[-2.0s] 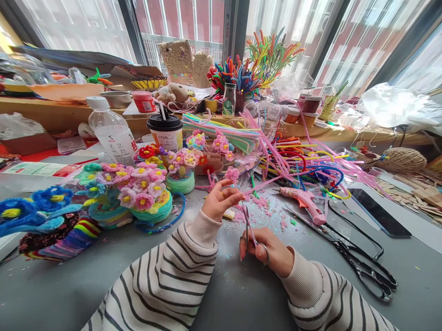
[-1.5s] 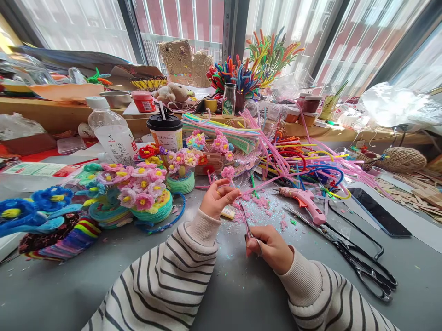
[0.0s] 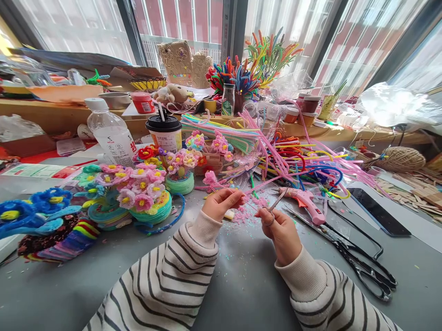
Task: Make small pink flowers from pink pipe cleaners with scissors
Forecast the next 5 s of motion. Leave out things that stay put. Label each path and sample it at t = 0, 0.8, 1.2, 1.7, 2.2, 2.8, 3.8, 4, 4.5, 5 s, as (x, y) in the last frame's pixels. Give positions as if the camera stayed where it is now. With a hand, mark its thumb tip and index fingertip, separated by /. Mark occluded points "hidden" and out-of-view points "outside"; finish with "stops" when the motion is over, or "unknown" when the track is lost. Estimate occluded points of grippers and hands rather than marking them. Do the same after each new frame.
pink pipe cleaner flower with stem: (211, 179) (206, 186) (210, 179) (198, 184) (198, 237) (229, 279) (224, 273) (226, 274) (221, 269) (221, 271)
small silver scissors: (272, 208) (282, 206) (273, 209) (268, 210) (259, 214) (263, 214) (266, 214) stops
left hand: (243, 194)/(242, 196) (242, 194)/(236, 190) (242, 194)/(235, 192) (243, 195)/(237, 194) (247, 210)/(248, 210) (258, 226)/(260, 223) stops
right hand: (261, 210)/(256, 218) (273, 203)/(266, 210) (262, 209)/(258, 214) (264, 209)/(253, 222) (269, 228)/(239, 239) (264, 226)/(255, 247) (266, 226)/(255, 241) (263, 227)/(255, 242) (272, 228)/(257, 244) (269, 229)/(256, 242)

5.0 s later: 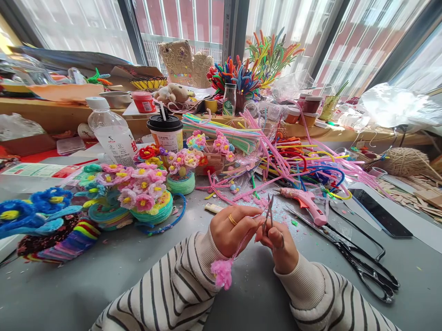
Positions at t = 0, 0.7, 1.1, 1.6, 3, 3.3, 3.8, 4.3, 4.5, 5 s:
pink pipe cleaner flower with stem: (223, 272) (222, 270) (222, 270) (217, 266) (196, 234) (198, 235) (203, 242) (201, 240) (201, 238) (203, 232)
left hand: (260, 226)/(263, 223) (260, 229)/(261, 227) (258, 226)/(259, 226) (255, 225)/(258, 222) (247, 210)/(246, 211) stops
right hand: (271, 230)/(258, 243) (272, 229)/(261, 243) (268, 227)/(261, 242) (268, 227)/(259, 242) (280, 225)/(255, 235) (270, 230)/(253, 241) (250, 226)/(265, 231) (251, 224)/(270, 234) stops

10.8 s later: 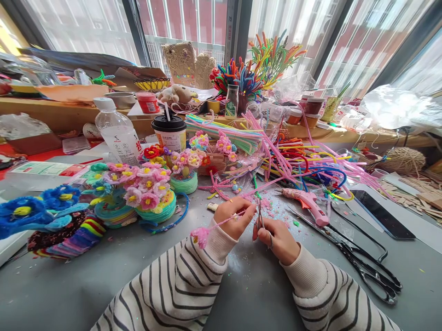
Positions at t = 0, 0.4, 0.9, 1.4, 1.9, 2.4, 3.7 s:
pink pipe cleaner flower with stem: (201, 236) (199, 236) (197, 238) (196, 238) (196, 238) (197, 238) (183, 215)
small silver scissors: (260, 219) (260, 219) (260, 220) (260, 220) (259, 221) (260, 222) (267, 212)
left hand: (255, 207)/(255, 215) (253, 207)/(254, 215) (252, 206)/(253, 216) (251, 205)/(253, 216) (251, 205)/(253, 217) (251, 205)/(252, 217) (244, 200)/(244, 212)
right hand: (258, 231)/(256, 242) (258, 231)/(257, 241) (258, 230)/(258, 241) (256, 232)/(258, 241) (254, 232)/(261, 241) (247, 234)/(262, 236) (255, 217)/(268, 229)

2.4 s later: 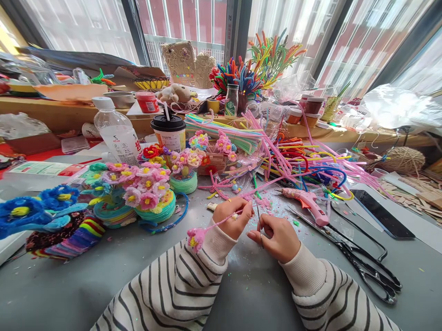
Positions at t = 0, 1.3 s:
pink pipe cleaner flower with stem: (197, 238) (183, 215)
small silver scissors: (260, 222) (266, 212)
left hand: (251, 205)/(252, 216) (243, 200)/(244, 212)
right hand: (247, 234)/(261, 236) (255, 217)/(268, 229)

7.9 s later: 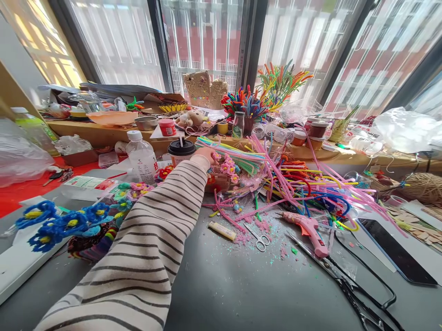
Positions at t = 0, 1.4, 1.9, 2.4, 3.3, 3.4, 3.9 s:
left hand: (218, 163)/(215, 158) (222, 164)/(213, 164) (222, 165)/(213, 163) (221, 205)/(217, 204) (219, 213)/(220, 208) (218, 215)/(220, 209) (219, 210)/(222, 208)

